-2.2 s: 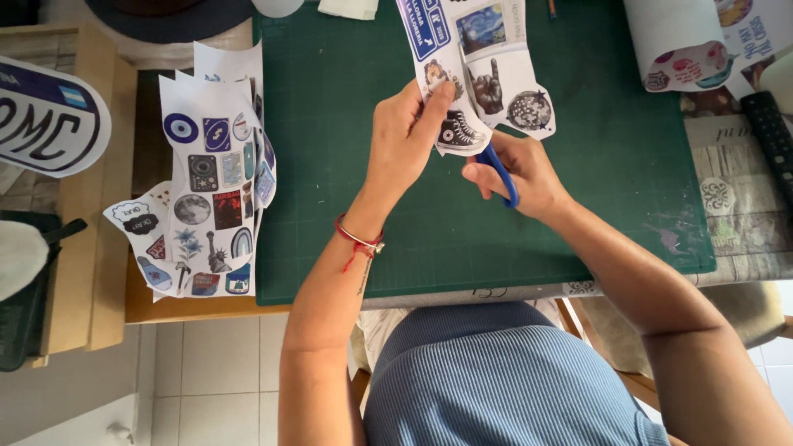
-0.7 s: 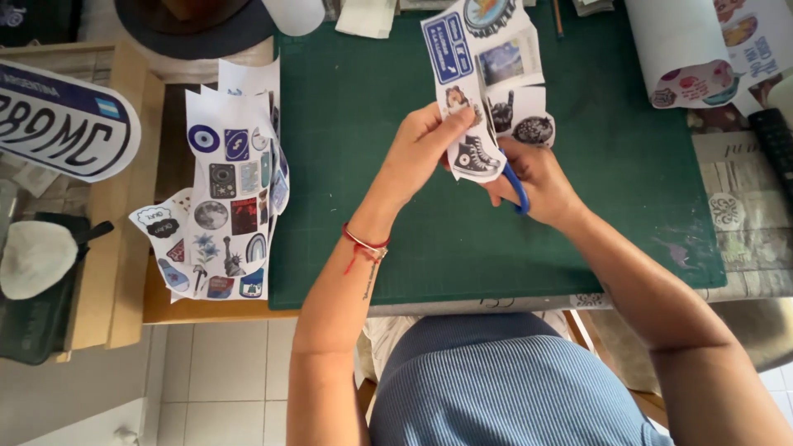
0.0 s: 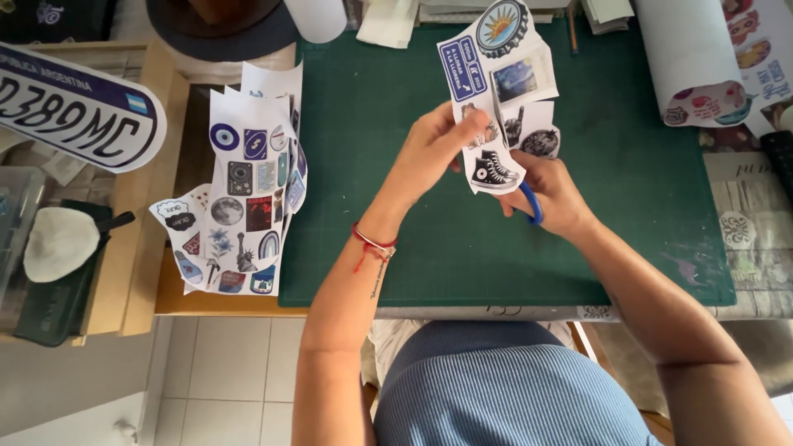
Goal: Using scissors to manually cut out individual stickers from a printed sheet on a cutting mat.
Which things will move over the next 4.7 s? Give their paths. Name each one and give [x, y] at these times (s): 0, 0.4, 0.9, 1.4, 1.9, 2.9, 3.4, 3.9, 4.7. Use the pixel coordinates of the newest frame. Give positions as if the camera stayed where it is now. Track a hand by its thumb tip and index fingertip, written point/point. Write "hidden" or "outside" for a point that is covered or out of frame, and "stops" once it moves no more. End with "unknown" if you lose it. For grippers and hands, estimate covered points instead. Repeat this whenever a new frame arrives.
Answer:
blue-handled scissors: [518, 177] [507, 180] [498, 173] [505, 184] [493, 178] [484, 166] [484, 163] [482, 158] [487, 154]
sticker sheet with blue sign: [493, 99] [483, 108] [482, 110] [478, 107] [460, 103] [453, 107] [454, 107] [460, 110] [458, 118]
left hand: [492, 113]/[487, 128] [462, 93]/[467, 106] [462, 92]/[465, 117] [451, 99]/[456, 114] [435, 90]/[429, 120] [431, 91]/[418, 124] [429, 91]/[417, 123] [439, 95]/[440, 122] [460, 94]/[460, 123]
right hand: [488, 189]/[498, 195] [481, 199]/[491, 200] [479, 203]/[486, 199] [478, 199]/[485, 194] [469, 192]/[469, 184] [471, 188]/[477, 189] [467, 184]/[477, 190] [466, 183]/[468, 183] [458, 178]/[469, 175]

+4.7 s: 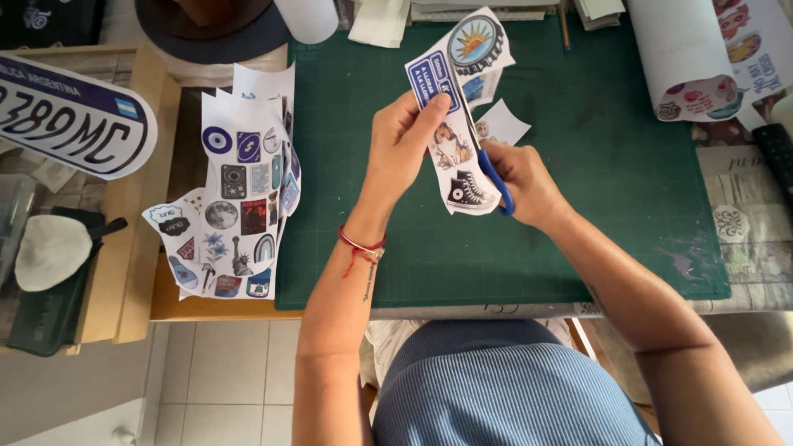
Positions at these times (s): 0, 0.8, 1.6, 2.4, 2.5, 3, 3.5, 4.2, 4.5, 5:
blue-handled scissors: [481, 152] [477, 159] [478, 159] [477, 160] [477, 161] [478, 160] [477, 149] [557, 101] [592, 84] [578, 89]
sticker sheet with blue sign: [451, 118] [449, 130] [451, 133] [451, 137] [451, 137] [453, 137] [452, 154] [466, 102] [493, 102] [478, 78]
left hand: [452, 94]/[453, 122] [435, 90]/[438, 124] [438, 94]/[447, 124] [440, 95]/[439, 135] [439, 97]/[438, 135] [438, 97]/[441, 137] [442, 103]/[443, 135] [415, 83]/[422, 90] [441, 103]/[439, 87] [423, 86]/[441, 99]
right hand: [453, 177]/[463, 175] [458, 178]/[467, 182] [458, 180]/[467, 182] [457, 182]/[465, 180] [455, 179]/[463, 179] [454, 181]/[466, 183] [458, 172]/[472, 182] [522, 121]/[531, 127] [556, 99]/[562, 116] [548, 104]/[543, 106]

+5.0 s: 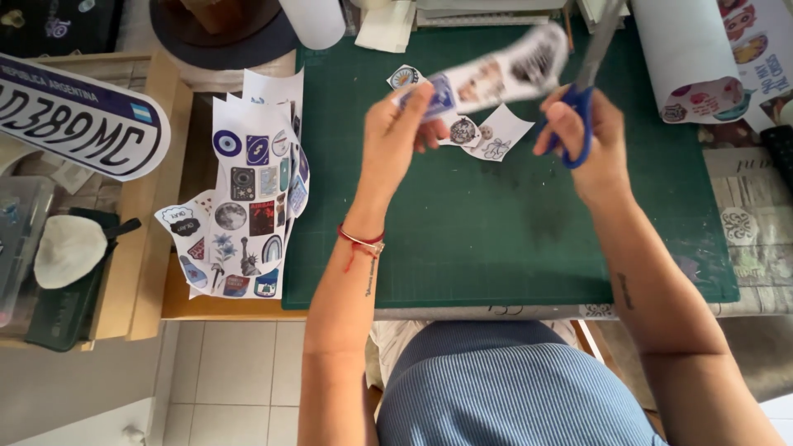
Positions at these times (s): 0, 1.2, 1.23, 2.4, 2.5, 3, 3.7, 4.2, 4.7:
blue-handled scissors: [581, 92] [502, 140] [502, 140] [506, 136] [506, 135] [510, 133] [492, 146] [474, 165] [488, 157]
sticker sheet with blue sign: [481, 82] [467, 79] [467, 79] [466, 77] [466, 75] [479, 81] [435, 74] [455, 90] [470, 101]
left hand: [427, 90]/[445, 102] [416, 88]/[411, 127] [417, 88]/[412, 126] [416, 86]/[407, 130] [416, 86]/[410, 127] [426, 89]/[426, 129] [405, 82]/[413, 125] [429, 93]/[419, 134] [450, 102]/[436, 140]
right hand: [551, 107]/[547, 109] [483, 177]/[493, 166] [484, 177]/[493, 167] [486, 170]/[500, 172] [487, 169]/[500, 173] [485, 164]/[493, 166] [472, 178]/[472, 171] [460, 205]/[466, 190] [476, 196]/[478, 183]

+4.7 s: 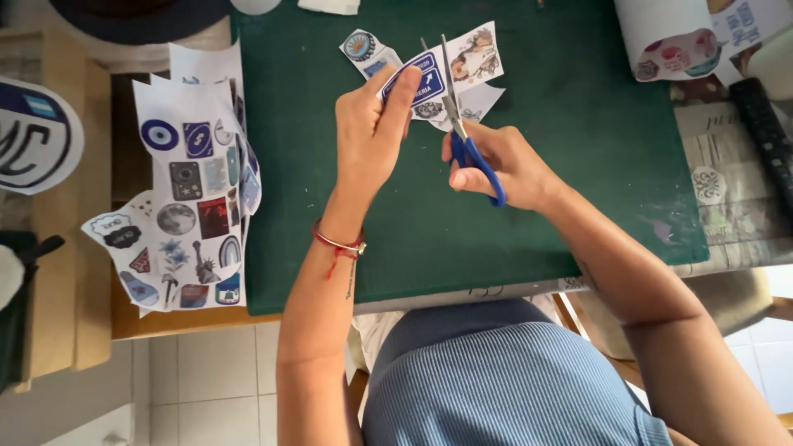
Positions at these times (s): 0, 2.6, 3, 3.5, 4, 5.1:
blue-handled scissors: [460, 133] hidden [444, 144] [451, 138] stops
sticker sheet with blue sign: [436, 71] [412, 149] stops
dog and cherries sticker paper: [478, 103] [469, 82] [416, 44] [446, 58] [446, 59] [442, 49]
left hand: [413, 74]/[401, 119] [443, 99]/[410, 125] [397, 71]/[387, 106] [428, 88]/[410, 126] stops

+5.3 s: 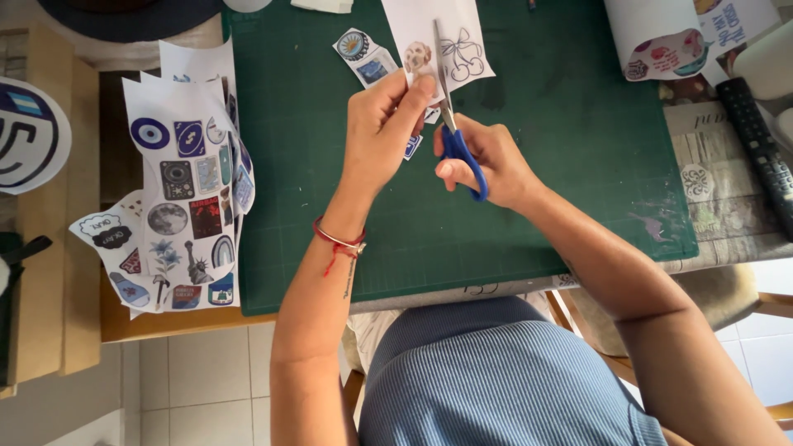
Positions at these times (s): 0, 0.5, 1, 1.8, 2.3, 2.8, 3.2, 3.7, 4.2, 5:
blue-handled scissors: [451, 129] [452, 129] [452, 128] [459, 121] [457, 119] [472, 140] [467, 130] [463, 123] [463, 127] [454, 132]
dog and cherries sticker paper: [440, 41] [438, 38] [431, 36] [440, 39] [436, 39] [362, 17] [382, 36] [395, 38] [392, 48] [404, 56]
left hand: [428, 82]/[414, 122] [429, 82]/[416, 122] [425, 83]/[415, 122] [432, 90]/[435, 119] [422, 85]/[416, 103] [345, 53]/[349, 58] [352, 54]/[349, 60] [366, 59]/[363, 73] [368, 61]/[373, 67] [378, 60]/[385, 76]
right hand: [437, 167]/[442, 157] [437, 167]/[444, 158] [436, 166]/[445, 158] [436, 157]/[444, 152] [436, 154]/[443, 150] [469, 176]/[472, 166] [460, 171]/[470, 153] [455, 166]/[465, 151] [454, 169]/[467, 154] [445, 172]/[450, 160]

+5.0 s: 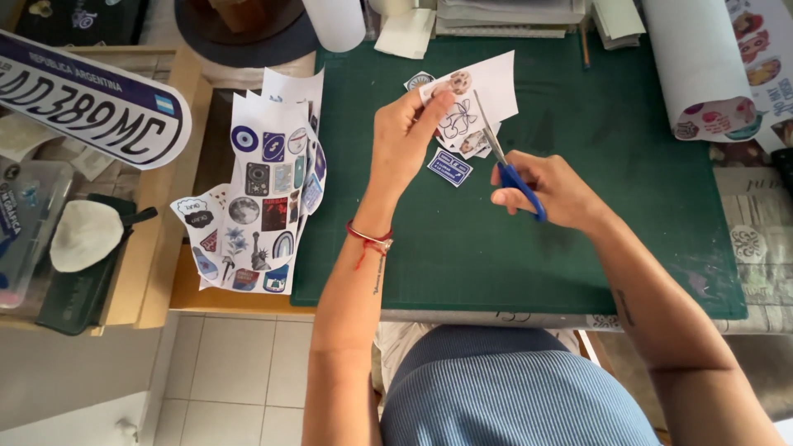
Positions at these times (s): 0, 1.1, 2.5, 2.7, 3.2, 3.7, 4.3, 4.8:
dog and cherries sticker paper: [471, 97] [471, 100] [476, 102] [475, 101] [470, 97] [473, 94] [486, 110] [494, 115]
left hand: [449, 98]/[451, 111] [456, 95]/[450, 117] [460, 99]/[449, 129] [460, 97]/[449, 128] [453, 95]/[449, 121] [453, 100]/[456, 114] [468, 108]/[469, 125] [488, 110]/[476, 136]
right hand: [493, 199]/[498, 190] [485, 202]/[491, 189] [481, 200]/[490, 192] [478, 201]/[488, 195] [481, 204]/[484, 190] [479, 203]/[482, 192] [480, 190]/[485, 183] [483, 172]/[488, 178]

